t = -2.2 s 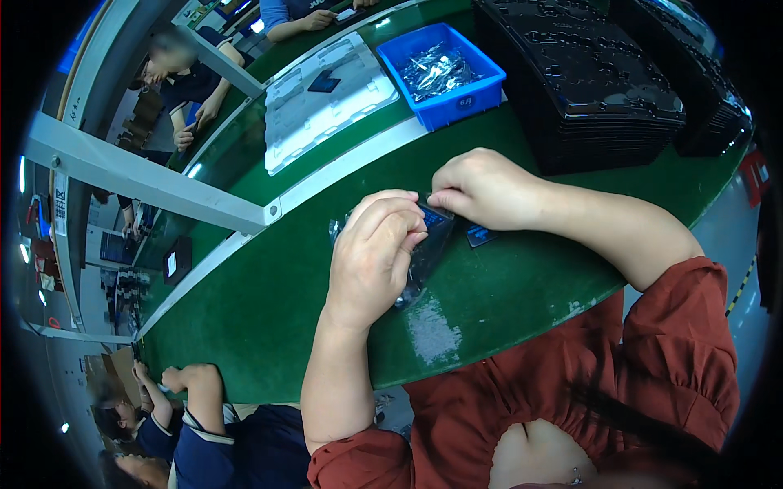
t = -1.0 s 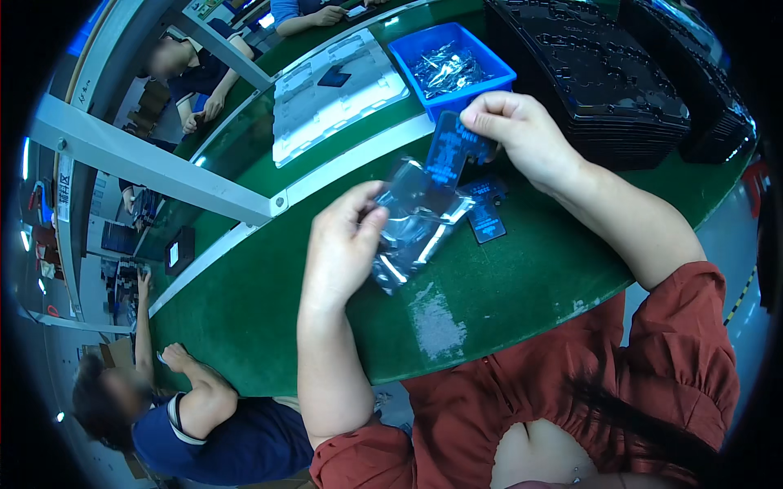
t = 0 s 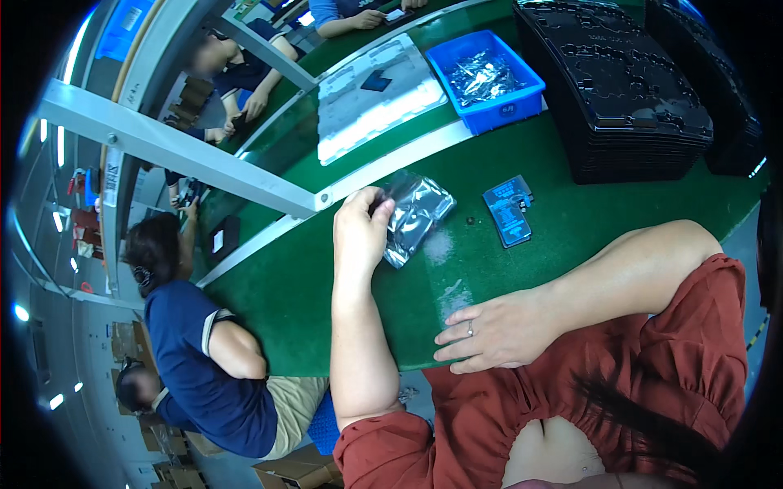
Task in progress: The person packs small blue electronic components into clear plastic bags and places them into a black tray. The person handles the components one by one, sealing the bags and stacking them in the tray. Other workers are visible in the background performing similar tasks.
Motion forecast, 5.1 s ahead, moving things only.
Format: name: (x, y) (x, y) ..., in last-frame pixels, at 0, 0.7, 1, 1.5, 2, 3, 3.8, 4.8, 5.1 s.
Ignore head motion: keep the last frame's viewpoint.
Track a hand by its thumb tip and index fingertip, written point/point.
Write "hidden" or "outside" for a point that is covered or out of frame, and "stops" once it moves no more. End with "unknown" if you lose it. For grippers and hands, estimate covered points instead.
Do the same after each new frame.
clear anti-static bag: (414, 215) outside hidden hidden hidden hidden hidden hidden hidden
left hand: (388, 205)/(379, 197) outside outside (359, 289)/(362, 283) (470, 212)/(476, 206) (474, 211)/(478, 202) (485, 207)/(491, 200) (487, 213)/(492, 205) (488, 214)/(493, 207)
right hand: (495, 367)/(454, 368) (491, 354)/(460, 362) (493, 353)/(459, 360) (505, 354)/(473, 358) (508, 364)/(472, 368) (506, 367)/(481, 368) (524, 364)/(484, 363) (519, 364)/(478, 370) (523, 368)/(483, 369)

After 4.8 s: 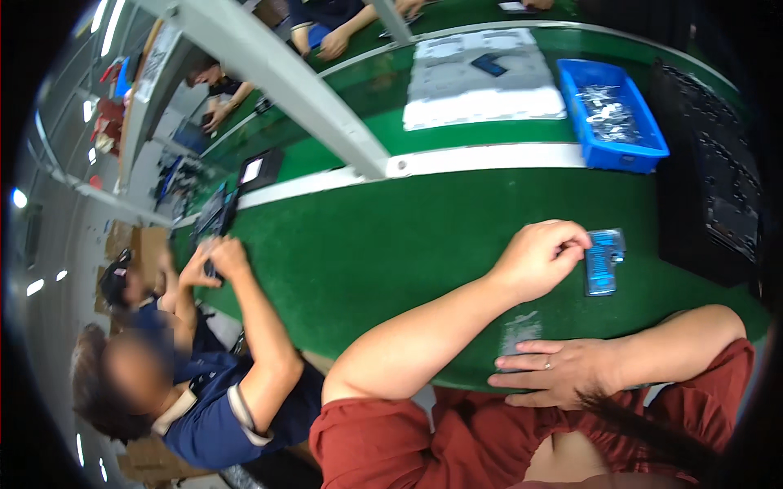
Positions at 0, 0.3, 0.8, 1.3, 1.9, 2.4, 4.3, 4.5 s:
left hand: (576, 251)/(582, 244) (577, 253)/(584, 247) (577, 252)/(584, 247) (578, 254)/(584, 249) (574, 256)/(582, 248) (571, 258)/(578, 253) (591, 302)/(602, 235) (592, 306)/(607, 236)

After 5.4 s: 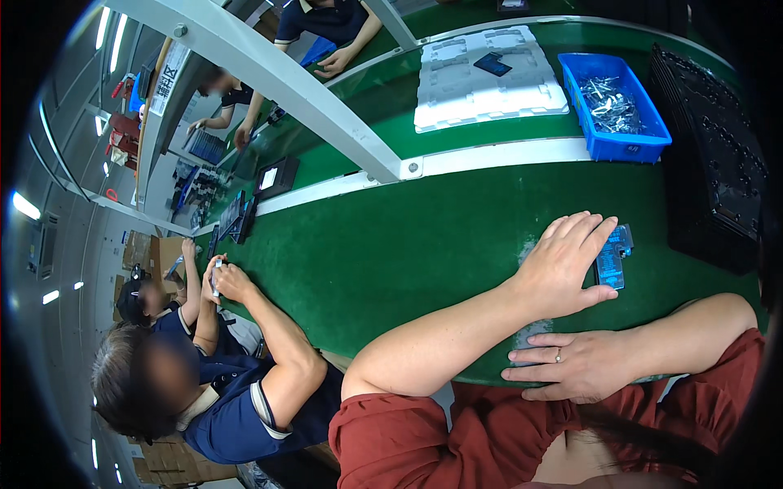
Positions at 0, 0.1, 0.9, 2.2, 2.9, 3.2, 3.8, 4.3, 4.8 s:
blue L-shaped component: (613, 256) (613, 256) (613, 256) (613, 256) (613, 256) (613, 256) (613, 256) (613, 256) (602, 280)
blue L-shaped component: (492, 64) (492, 64) (492, 64) (492, 64) (492, 64) (477, 84) (488, 98) (578, 209) (607, 275)
blue L-shaped component: hidden hidden hidden hidden (465, 91) (471, 84) (482, 97) (574, 211) (612, 275)
left hand: (603, 295)/(610, 218) (603, 290)/(609, 216) (596, 270)/(605, 215) (588, 270)/(599, 219) (593, 246)/(596, 212) (597, 256)/(603, 213) (598, 252)/(604, 210) (576, 229)/(581, 212) (562, 232)/(570, 205)
right hand: (562, 398)/(529, 395) (565, 401)/(526, 396) (567, 397)/(527, 396) (552, 400)/(519, 398) (527, 257)/(494, 238) (502, 111)/(475, 97) (495, 123)/(482, 87) (582, 250)/(560, 159) (603, 293)/(591, 234)

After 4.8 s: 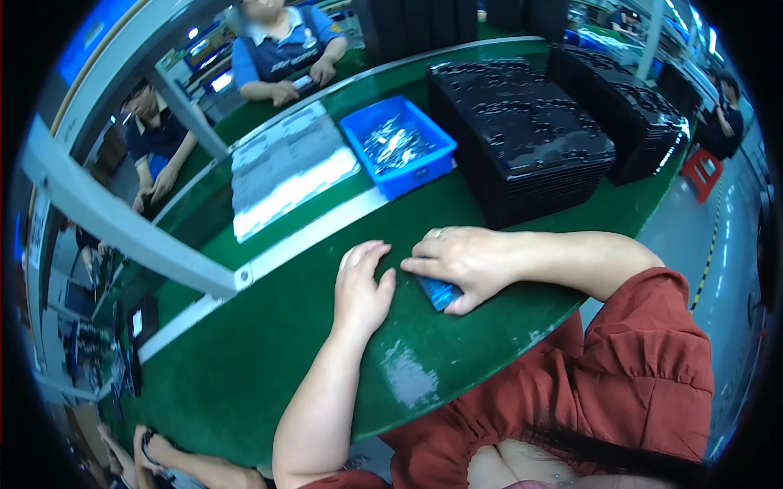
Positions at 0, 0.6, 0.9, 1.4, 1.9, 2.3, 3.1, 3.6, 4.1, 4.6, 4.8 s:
blue L-shaped component: (440, 293) (518, 119) (569, 113) (568, 120) stops
blue L-shaped component: (437, 287) (529, 108) (573, 104) (523, 62) (528, 73) stops
blue L-shaped component: (437, 286) (529, 106) (573, 102) (521, 60) (474, 77) stops
black molded plastic tray: (624, 88) (624, 88) (624, 88) (624, 88) (624, 88) (624, 88) (624, 88) (627, 88) (618, 74) (634, 55) (618, 28)
right hand: (451, 302)/(410, 263) (532, 145)/(489, 85) (578, 145)/(542, 88) (527, 91)/(493, 53) (478, 77)/(463, 54) (500, 89)/(500, 68) (568, 123)/(575, 110) (625, 125)/(633, 108) (628, 103)/(624, 79) (645, 76)/(647, 68) (621, 63)/(622, 48)

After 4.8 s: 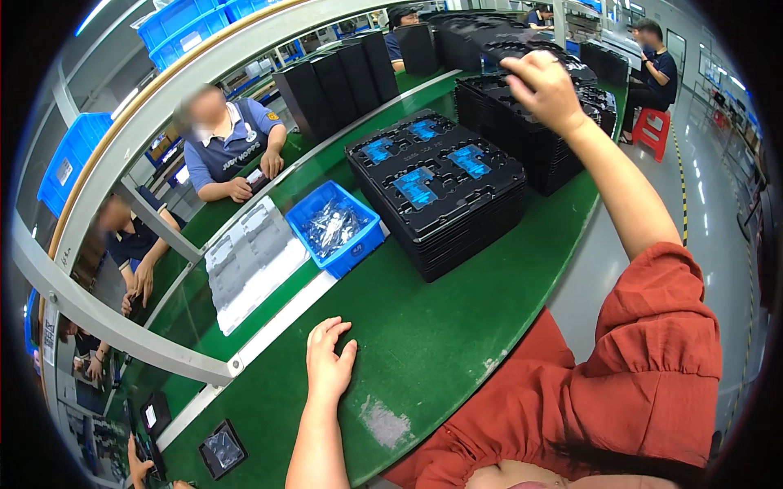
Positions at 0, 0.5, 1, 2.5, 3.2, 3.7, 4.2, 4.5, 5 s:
black molded plastic tray: (502, 43) (427, 161) (410, 190) stops
clear anti-static bag: (221, 449) (221, 449) (221, 449) (354, 355) (383, 399) (374, 405) (336, 379) (355, 365) (355, 375)
blue L-shaped component: (221, 449) (221, 449) (221, 449) (349, 351) (391, 393) (380, 399) (334, 372) (355, 358) (355, 368)
right hand: (511, 78)/(508, 63) (397, 245)/(397, 206) (436, 440)/(390, 437) (351, 351)/(344, 354) (393, 367)/(393, 361) (391, 371)/(399, 357) (404, 395)/(407, 385) (334, 245)/(321, 231) (358, 353)/(372, 360)

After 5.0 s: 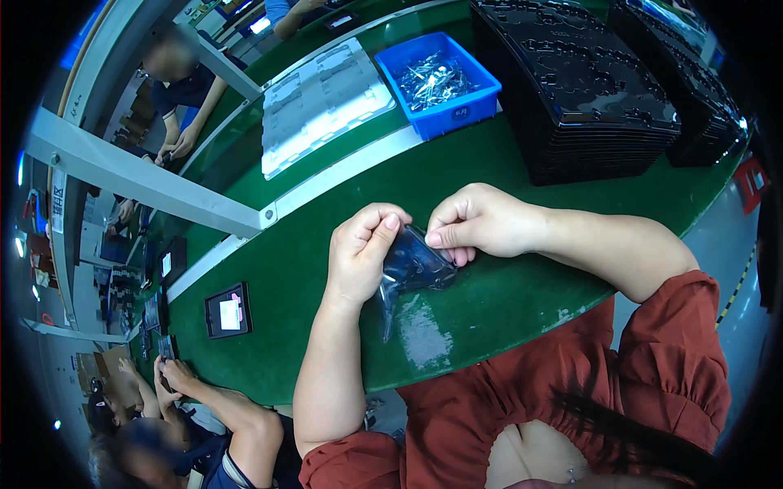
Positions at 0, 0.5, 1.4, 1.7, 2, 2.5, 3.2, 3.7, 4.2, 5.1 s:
clear anti-static bag: (414, 267) (428, 222) (441, 237) (413, 236) (366, 233) (299, 220) (306, 186) (318, 181) stops
blue L-shaped component: (417, 258) (431, 224) (442, 236) (421, 190) (446, 187) (452, 225) (469, 209) stops
left hand: (397, 218)/(404, 222) (420, 237)/(421, 216) (426, 240)/(423, 220) (390, 228)/(386, 199) (333, 220)/(334, 205) (265, 200)/(253, 190) (325, 213)/(328, 200) (308, 226)/(318, 196) (317, 204)/(308, 191) (321, 199)/(315, 187)
right hand: (426, 239)/(439, 254) (425, 195)/(431, 212) (431, 217)/(436, 216) (437, 164)/(439, 168) (448, 148)/(452, 154) (446, 242)/(430, 199) (471, 374)/(420, 363) (470, 369)/(420, 364) (476, 368)/(422, 362) (482, 365)/(427, 358)

